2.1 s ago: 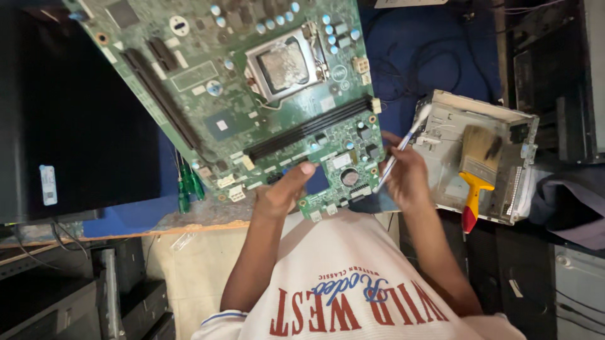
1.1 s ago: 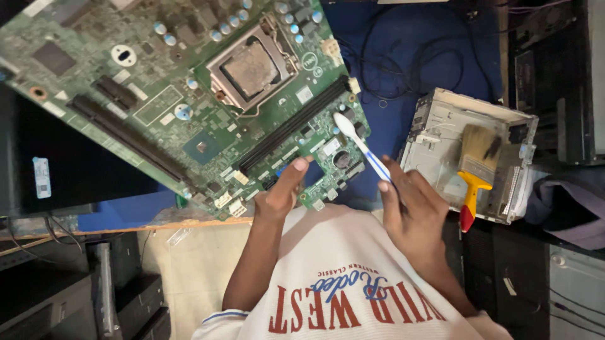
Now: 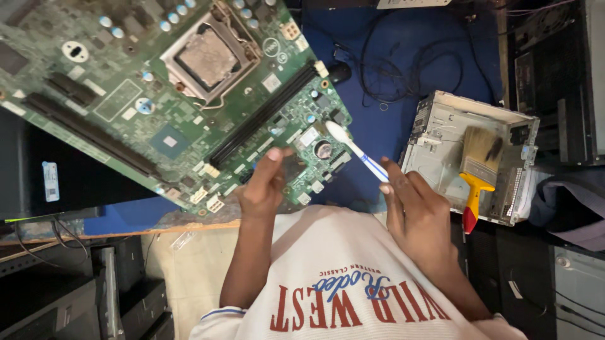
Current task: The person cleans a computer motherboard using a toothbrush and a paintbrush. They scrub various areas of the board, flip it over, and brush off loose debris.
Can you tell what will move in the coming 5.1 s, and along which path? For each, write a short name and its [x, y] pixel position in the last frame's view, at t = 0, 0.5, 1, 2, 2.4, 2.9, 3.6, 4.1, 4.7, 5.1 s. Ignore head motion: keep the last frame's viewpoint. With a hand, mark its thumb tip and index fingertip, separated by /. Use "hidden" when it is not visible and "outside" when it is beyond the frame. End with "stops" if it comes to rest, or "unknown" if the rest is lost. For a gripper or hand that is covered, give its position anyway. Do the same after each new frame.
green computer motherboard: [165, 80] [171, 80] [177, 79] [192, 75] [189, 71] [186, 65] [203, 67] [203, 65] [209, 63] [217, 62]
white and blue toothbrush: [370, 162] [372, 166] [370, 163] [368, 150] [366, 146] [385, 150] [420, 152] [414, 153] [407, 153] [417, 151]
left hand: [273, 155]/[277, 148] [278, 151]/[286, 147] [284, 152]/[286, 146] [292, 157]/[294, 148] [285, 158]/[285, 147] [277, 160]/[269, 139] [277, 180]/[268, 139] [275, 182]/[264, 140] [278, 182]/[267, 141] [284, 181]/[278, 146]
right hand: [385, 182]/[384, 157] [385, 184]/[384, 161] [382, 181]/[382, 157] [383, 172]/[382, 149] [385, 170]/[382, 146] [418, 165]/[416, 140] [452, 152]/[451, 127] [448, 149]/[444, 128] [446, 155]/[442, 133] [450, 152]/[447, 129]

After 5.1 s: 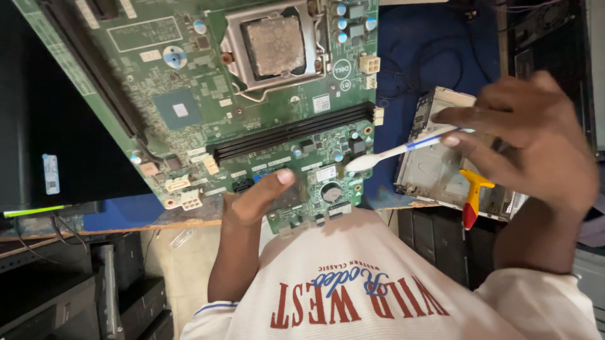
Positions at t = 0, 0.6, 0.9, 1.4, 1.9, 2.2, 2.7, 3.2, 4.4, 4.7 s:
green computer motherboard: [216, 57] [206, 51] [167, 55] [127, 68] [199, 70] [227, 74] [228, 70] [197, 74] [228, 69] [222, 73]
white and blue toothbrush: [416, 144] [413, 138] [406, 138] [426, 129] [424, 122] [404, 131] [427, 128] [445, 108] [411, 131] [412, 132]
left hand: [283, 175]/[277, 141] [275, 170]/[268, 141] [261, 164]/[274, 167] [237, 181]/[252, 179] [282, 181]/[274, 144] [298, 189]/[294, 161] [294, 188]/[291, 162] [279, 183]/[264, 144] [300, 180]/[298, 162] [298, 182]/[297, 161]
right hand: [450, 144]/[446, 122] [446, 138]/[440, 116] [437, 146]/[446, 128] [453, 131]/[466, 122] [444, 119]/[458, 107] [430, 128]/[443, 116] [451, 125]/[462, 103] [462, 114]/[478, 89] [431, 130]/[438, 108] [430, 132]/[441, 109]

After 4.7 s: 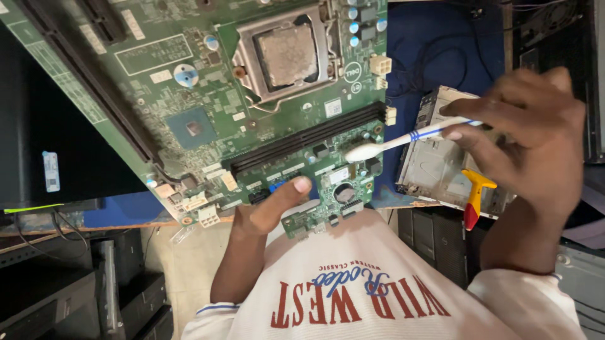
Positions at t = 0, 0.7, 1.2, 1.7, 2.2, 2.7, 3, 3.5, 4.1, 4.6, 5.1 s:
green computer motherboard: [227, 70] [237, 69] [248, 74] [247, 77] [243, 74] [226, 65] [227, 61] [221, 67] [276, 69] [237, 59] [254, 46]
white and blue toothbrush: [419, 134] [412, 132] [410, 136] [409, 148] [394, 153] [394, 144] [392, 144] [432, 121] [376, 143] [397, 132] [399, 135]
left hand: [302, 182]/[301, 161] [306, 186]/[303, 157] [315, 183]/[313, 160] [316, 184]/[316, 165] [312, 184]/[308, 159] [304, 182]/[304, 158] [302, 180]/[302, 157] [303, 181]/[303, 157] [329, 184]/[327, 154] [307, 171]/[307, 156] [307, 139]/[304, 114]
right hand: [437, 134]/[449, 112] [442, 129]/[445, 109] [440, 138]/[440, 118] [436, 147]/[433, 125] [439, 155]/[439, 133] [419, 142]/[434, 121] [421, 147]/[442, 125] [454, 128]/[465, 117] [407, 134]/[417, 116] [422, 134]/[435, 118] [414, 138]/[411, 142]

